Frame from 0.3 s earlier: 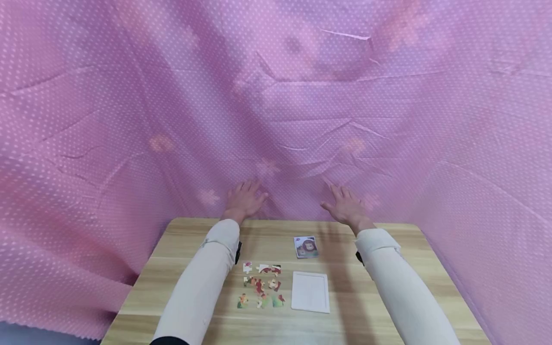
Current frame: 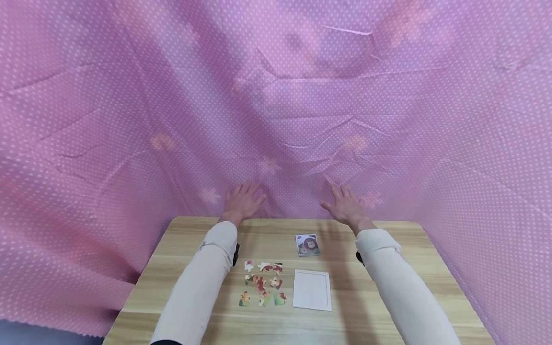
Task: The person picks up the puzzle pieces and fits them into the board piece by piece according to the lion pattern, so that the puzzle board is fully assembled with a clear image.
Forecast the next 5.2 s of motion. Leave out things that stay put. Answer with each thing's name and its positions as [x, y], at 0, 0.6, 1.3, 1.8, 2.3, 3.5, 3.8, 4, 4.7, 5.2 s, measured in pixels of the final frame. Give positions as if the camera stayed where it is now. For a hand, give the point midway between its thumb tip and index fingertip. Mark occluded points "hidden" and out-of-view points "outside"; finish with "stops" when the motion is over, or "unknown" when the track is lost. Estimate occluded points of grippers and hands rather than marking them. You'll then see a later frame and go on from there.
white corner puzzle piece with pink logo: [249, 265] [249, 265] [249, 265] [249, 265] [249, 265] [249, 265] [250, 261] [249, 260] [256, 259] [273, 261]
left hand: [259, 188] [257, 203] [256, 218] [251, 237] [247, 252] [247, 262] [247, 260] [247, 261] [252, 259] [268, 261]

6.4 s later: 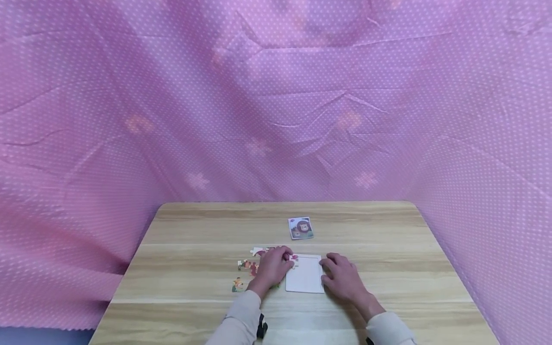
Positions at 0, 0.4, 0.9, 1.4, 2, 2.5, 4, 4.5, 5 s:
white edge puzzle piece with red mane patch: [258, 252] [258, 252] [258, 252] [258, 252] [258, 252] [258, 252] [258, 250] [262, 249] [278, 252]
left hand: [289, 258] [290, 257] [291, 259] [293, 260] [292, 260] [290, 258] [253, 249] [256, 249] [273, 251]

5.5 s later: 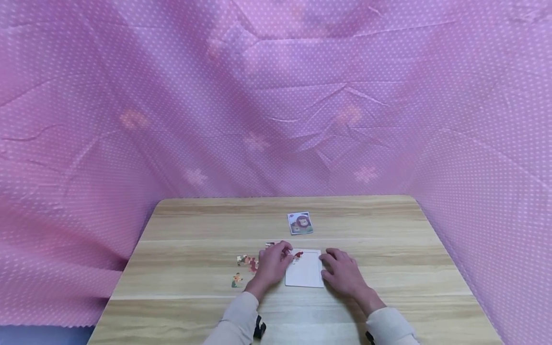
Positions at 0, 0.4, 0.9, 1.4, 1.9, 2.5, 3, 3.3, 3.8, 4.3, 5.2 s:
puzzle piece with mane and dark green corner: [270, 244] [270, 244] [270, 244] [270, 244] [270, 244] [270, 244] [270, 244] [270, 244] [269, 243] [270, 241] [302, 252]
left hand: [289, 252] [297, 254] [298, 254] [297, 254] [297, 255] [295, 255] [273, 244] [266, 241] [265, 242] [269, 240] [299, 253]

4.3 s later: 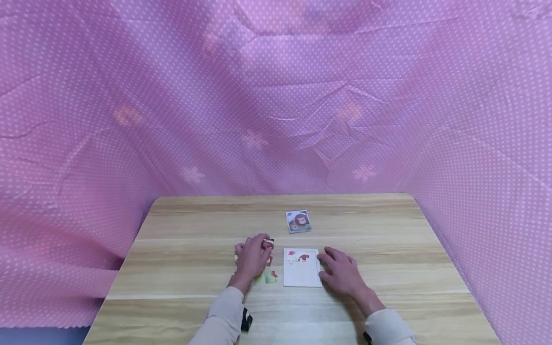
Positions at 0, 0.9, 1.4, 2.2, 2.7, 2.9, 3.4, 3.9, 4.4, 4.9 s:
puzzle piece with mane and dark green corner: [269, 243] [302, 254] [309, 258] [314, 258] stops
left hand: [268, 242] [300, 255] [307, 257] [310, 256] [311, 259] [310, 259] [291, 257] [267, 258] [241, 260] [236, 264]

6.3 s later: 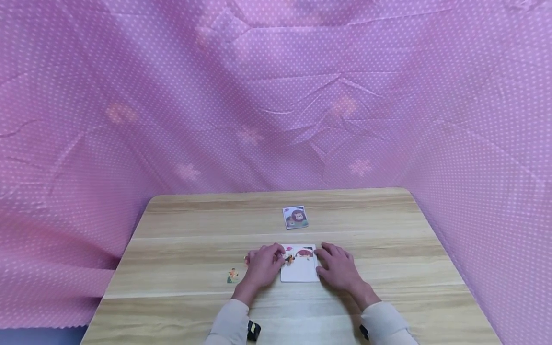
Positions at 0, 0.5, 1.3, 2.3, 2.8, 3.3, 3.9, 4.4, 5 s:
red and orange center puzzle piece: [248, 260] [248, 260] [248, 260] [248, 260] [247, 256] [247, 255] [271, 259] [293, 259] [297, 259]
left hand: [280, 256] [282, 257] [283, 260] [246, 252] [244, 257] [244, 254] [268, 255] [289, 255] [293, 255]

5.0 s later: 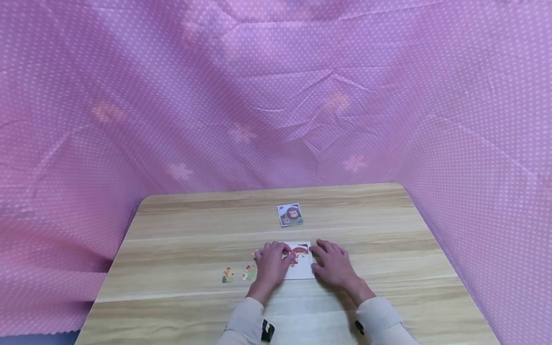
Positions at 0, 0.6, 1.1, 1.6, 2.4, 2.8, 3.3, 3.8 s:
puzzle piece with lion face: [258, 254] [258, 254] [258, 254] [258, 254] [258, 254] [259, 254] [265, 251] [293, 257]
left hand: [289, 253] [290, 257] [292, 257] [277, 253] [254, 252] [254, 253] [260, 250] [285, 254]

